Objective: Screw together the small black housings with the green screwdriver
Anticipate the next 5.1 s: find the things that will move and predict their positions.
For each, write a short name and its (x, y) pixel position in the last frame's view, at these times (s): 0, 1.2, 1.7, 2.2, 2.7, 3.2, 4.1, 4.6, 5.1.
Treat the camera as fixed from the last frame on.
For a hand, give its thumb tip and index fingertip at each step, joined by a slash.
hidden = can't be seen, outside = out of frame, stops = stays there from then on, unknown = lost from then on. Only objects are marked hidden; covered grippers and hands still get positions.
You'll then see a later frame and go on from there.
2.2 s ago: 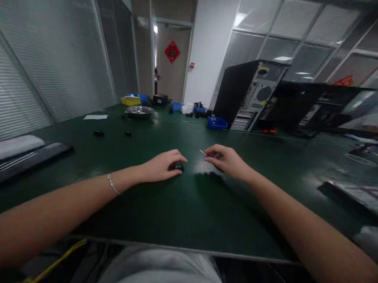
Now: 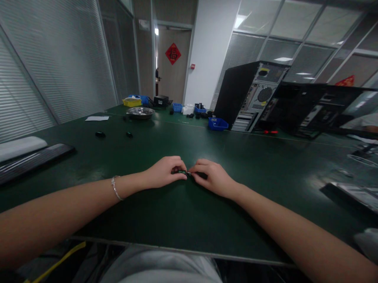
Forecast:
left hand: (187, 178)/(187, 174) (187, 174)/(187, 172) (187, 172)/(187, 171) (187, 171)/(187, 169) (186, 177)/(188, 172) (186, 178)/(188, 173) (187, 175)/(189, 172) (188, 172)/(188, 171) (188, 171)/(186, 166)

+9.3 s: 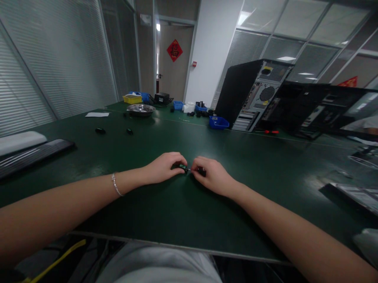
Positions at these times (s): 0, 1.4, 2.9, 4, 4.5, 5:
tiny green circuit board: (184, 167) (184, 162) hidden (187, 158) (187, 162) (186, 168)
left hand: (184, 171)/(188, 168) (186, 175)/(191, 163) (181, 157)/(181, 155) (186, 161)/(187, 158) (187, 170)/(184, 165) (187, 179)/(192, 159)
right hand: (189, 173)/(191, 171) (192, 166)/(191, 167) (213, 163)/(206, 165) (187, 163)/(190, 158) (189, 165)/(189, 161) (189, 170)/(187, 171)

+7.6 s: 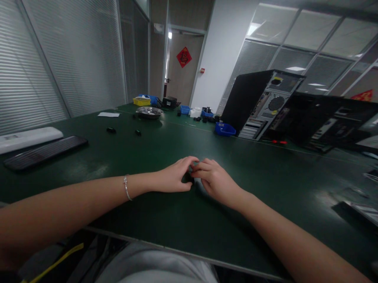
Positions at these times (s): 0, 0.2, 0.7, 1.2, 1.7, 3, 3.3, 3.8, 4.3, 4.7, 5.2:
green-handled screwdriver: hidden hidden hidden hidden hidden (215, 171) (217, 170) (213, 174) (211, 178) (209, 178) (212, 176)
small black housing: (188, 178) (188, 178) (189, 176) (186, 177) (183, 169) (132, 132) stops
small black housing: (111, 130) (111, 130) (111, 130) (111, 130) (111, 130) (119, 122) (177, 149) (191, 175) stops
tiny green circuit board: hidden hidden (191, 176) (188, 172) (184, 167) hidden hidden hidden hidden hidden hidden
tiny green circuit board: hidden hidden hidden hidden hidden hidden hidden (189, 174) (189, 173) (190, 174) (179, 202)
left hand: (192, 186)/(203, 164) (191, 186)/(203, 164) (189, 185)/(203, 164) (188, 185)/(202, 164) (185, 176)/(197, 157) (132, 124)/(131, 119) (178, 155)/(181, 149) (188, 180)/(194, 168) (190, 178)/(192, 176) (191, 181)/(192, 177) (191, 182)/(193, 178)
right hand: (201, 177)/(189, 181) (201, 177)/(191, 184) (203, 172)/(192, 173) (202, 175)/(190, 181) (203, 177)/(187, 172) (206, 175)/(205, 170) (208, 173)/(206, 169) (205, 179)/(200, 174) (204, 184)/(199, 180) (203, 183)/(197, 178) (203, 182)/(198, 176)

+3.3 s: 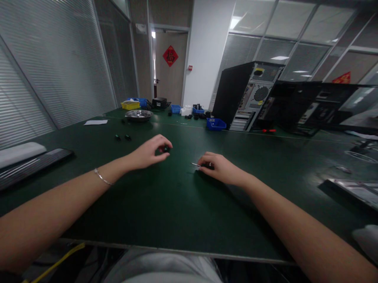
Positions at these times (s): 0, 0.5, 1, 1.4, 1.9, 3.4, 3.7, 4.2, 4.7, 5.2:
green-handled screwdriver: (208, 165) (204, 170) (202, 174) (200, 174) (201, 172) hidden hidden (199, 178) stops
small black housing: (164, 149) (181, 174) (180, 173) (181, 174) (181, 175) (168, 173) (168, 174) (177, 177) stops
tiny green circuit board: hidden (181, 173) (181, 171) (182, 173) (173, 202) (179, 183) (179, 182) (187, 168) (185, 173) (184, 174)
left hand: (168, 155)/(171, 149) (180, 179)/(185, 166) (182, 177)/(184, 174) (183, 179)/(184, 175) (183, 181)/(186, 176) (176, 181)/(186, 174) (175, 183)/(182, 179) (180, 187)/(183, 176) (187, 188)/(185, 174) (186, 188)/(184, 174)
right hand: (199, 170)/(198, 166) (197, 176)/(192, 172) (196, 181)/(191, 177) (196, 179)/(189, 176) (194, 178)/(189, 173) (179, 182)/(175, 182) (179, 182)/(176, 181) (187, 171)/(186, 166) (185, 177)/(183, 172) (186, 179)/(181, 172)

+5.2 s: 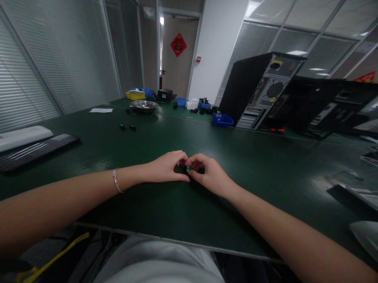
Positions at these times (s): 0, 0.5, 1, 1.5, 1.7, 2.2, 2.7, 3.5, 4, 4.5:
green-handled screwdriver: (205, 173) (205, 173) (205, 173) (205, 173) (205, 173) (210, 165) (211, 165) (208, 168) stops
left hand: (190, 182)/(189, 168) (190, 182)/(188, 169) (191, 182)/(189, 169) (191, 182)/(189, 169) (188, 180)/(190, 169) (180, 168)/(189, 162) (184, 167)/(184, 164) stops
right hand: (191, 173)/(185, 166) (191, 174)/(184, 166) (199, 168)/(190, 171) (198, 171)/(189, 177) (206, 161)/(195, 161) (203, 166)/(203, 164) (206, 168)/(198, 167) (203, 166)/(195, 168) (199, 165)/(190, 167) (204, 165)/(197, 167)

